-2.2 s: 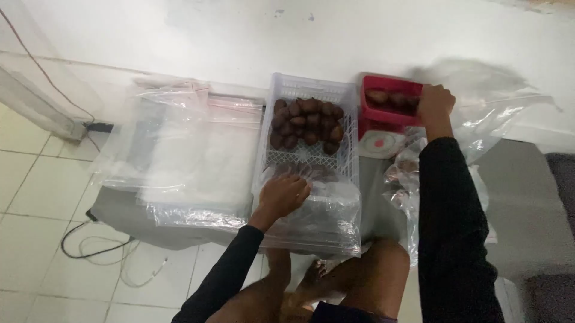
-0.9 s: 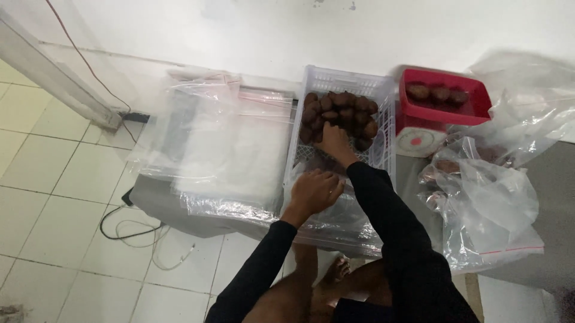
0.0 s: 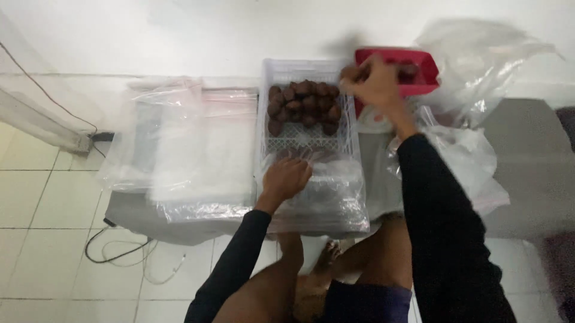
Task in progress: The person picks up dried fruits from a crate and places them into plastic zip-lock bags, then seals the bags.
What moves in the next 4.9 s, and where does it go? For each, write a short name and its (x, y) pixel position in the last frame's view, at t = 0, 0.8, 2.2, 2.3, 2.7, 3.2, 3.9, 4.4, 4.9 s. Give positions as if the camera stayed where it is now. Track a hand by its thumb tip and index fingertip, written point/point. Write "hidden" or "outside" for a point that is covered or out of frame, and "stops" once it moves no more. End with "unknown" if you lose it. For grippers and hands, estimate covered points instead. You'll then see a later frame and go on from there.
brown oval fruit: (350, 74) (380, 73) stops
brown oval fruit: (334, 113) (334, 113) (332, 107) (331, 107) (334, 83) (404, 70) stops
right hand: (344, 84)/(360, 71) (369, 74)/(396, 63) (338, 111)/(338, 113) (335, 111)/(335, 113) (333, 93)/(344, 86) (395, 75)/(413, 62) (393, 77)/(416, 58) (331, 123)/(333, 122) (326, 122)/(328, 124)

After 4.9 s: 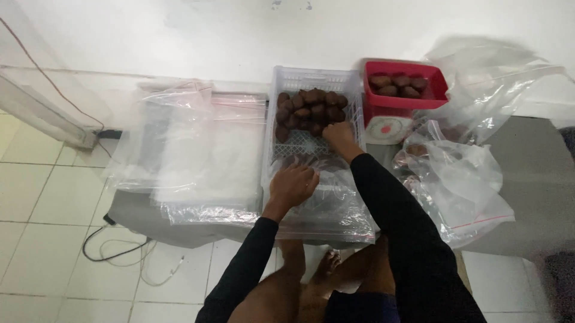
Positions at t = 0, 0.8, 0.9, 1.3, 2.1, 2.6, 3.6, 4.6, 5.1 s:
brown oval fruit: (332, 135) (426, 93) stops
left hand: (319, 173)/(309, 180) (318, 177)/(310, 180) (317, 176)/(310, 179) (318, 175)/(309, 180) (320, 176)/(317, 172) (308, 155)/(300, 156) (306, 161)/(306, 157) (307, 159)/(302, 163) (310, 156)/(307, 155)
right hand: (331, 135)/(333, 138) (425, 88)/(432, 80) (427, 90)/(430, 86) (426, 97)/(429, 92) (336, 142)/(339, 140) (329, 149)/(336, 149) (408, 93)/(410, 97) (409, 92)/(406, 85) (338, 145)/(339, 143)

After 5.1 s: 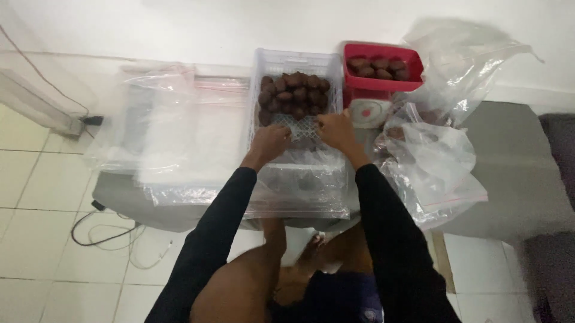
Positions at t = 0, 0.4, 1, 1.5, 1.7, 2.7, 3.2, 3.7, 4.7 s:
clear zip-lock bag: (144, 118) (144, 118) (144, 118) (144, 118) (147, 114) (212, 99) (268, 86) (306, 121) (316, 146)
left hand: (291, 137)/(288, 136) (240, 97)/(242, 100) (211, 147)/(202, 139) (188, 136)/(184, 136) (165, 119)/(165, 117) unknown
right hand: (319, 127)/(320, 125) (319, 119)/(317, 119) (318, 117)/(323, 125) (324, 114)/(329, 124) (324, 112)/(330, 121) (309, 107)/(326, 65) (356, 115)/(361, 119) (367, 111)/(372, 123) (364, 148)/(361, 137)

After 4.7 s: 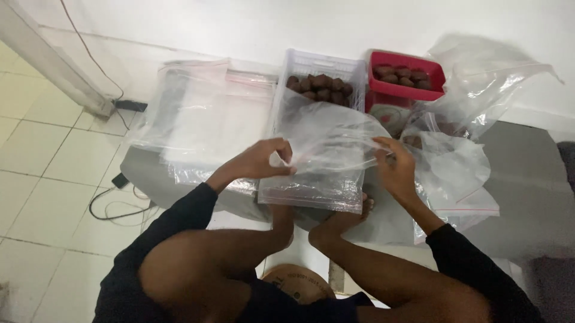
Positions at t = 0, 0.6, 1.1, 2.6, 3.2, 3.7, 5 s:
clear zip-lock bag: (331, 139) (327, 132) (326, 147) (329, 132) (329, 128) (327, 132) (326, 124)
left hand: (295, 169)/(286, 160) (273, 128)/(265, 122) (290, 130)/(286, 135) (269, 120)/(265, 115) (269, 120)/(271, 114) (268, 124)/(281, 109) (273, 121)/(274, 118)
right hand: (376, 147)/(374, 137) (377, 152)/(383, 146) (368, 151)/(377, 158) (391, 138)/(394, 130) (390, 139)/(390, 128) (395, 145)/(380, 130) (377, 140)/(378, 134)

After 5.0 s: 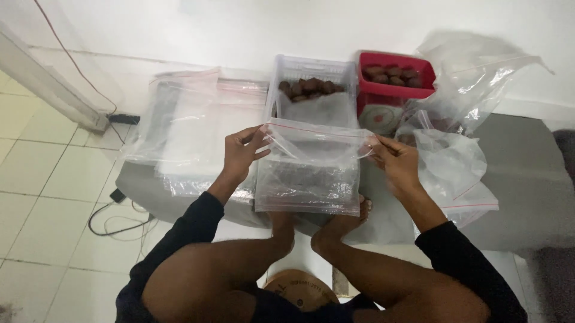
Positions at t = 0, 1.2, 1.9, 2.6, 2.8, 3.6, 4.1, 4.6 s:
clear zip-lock bag: (319, 130) (313, 152) (319, 153) (325, 139) (324, 134) (324, 131) (323, 135) (319, 149)
left hand: (266, 130)/(267, 127) (270, 148)/(267, 153) (275, 154)/(271, 129) (278, 158)/(277, 130) (276, 146)/(265, 128) (277, 131)/(276, 127) (269, 129)/(275, 128) (255, 126)/(262, 130)
right hand: (371, 143)/(372, 137) (359, 163)/(355, 170) (372, 172)/(361, 147) (366, 165)/(375, 136) (367, 154)/(381, 133) (375, 141)/(376, 133) (374, 139)/(368, 137) (376, 146)/(370, 149)

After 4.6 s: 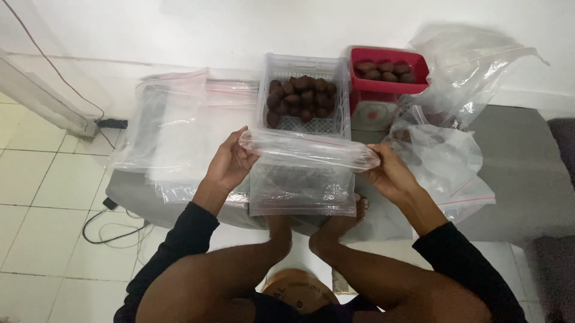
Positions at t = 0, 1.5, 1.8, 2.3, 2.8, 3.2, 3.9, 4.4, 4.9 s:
clear zip-lock bag: (310, 151) (315, 115) (313, 131) (311, 137) (316, 140) (312, 142) (312, 151) (309, 132) (314, 147)
left hand: (243, 130)/(251, 134) (272, 164)/(262, 126) (268, 160)/(262, 126) (252, 142)/(247, 124) (263, 141)/(262, 135) (259, 137)/(263, 134) (247, 132)/(250, 144) (257, 144)/(252, 157) (274, 161)/(276, 157)
right hand: (368, 146)/(362, 149) (355, 171)/(367, 129) (352, 170)/(367, 129) (366, 147)/(375, 137) (366, 147)/(369, 139) (363, 145)/(360, 139) (373, 144)/(366, 148) (352, 156)/(357, 161) (360, 172)/(355, 148)

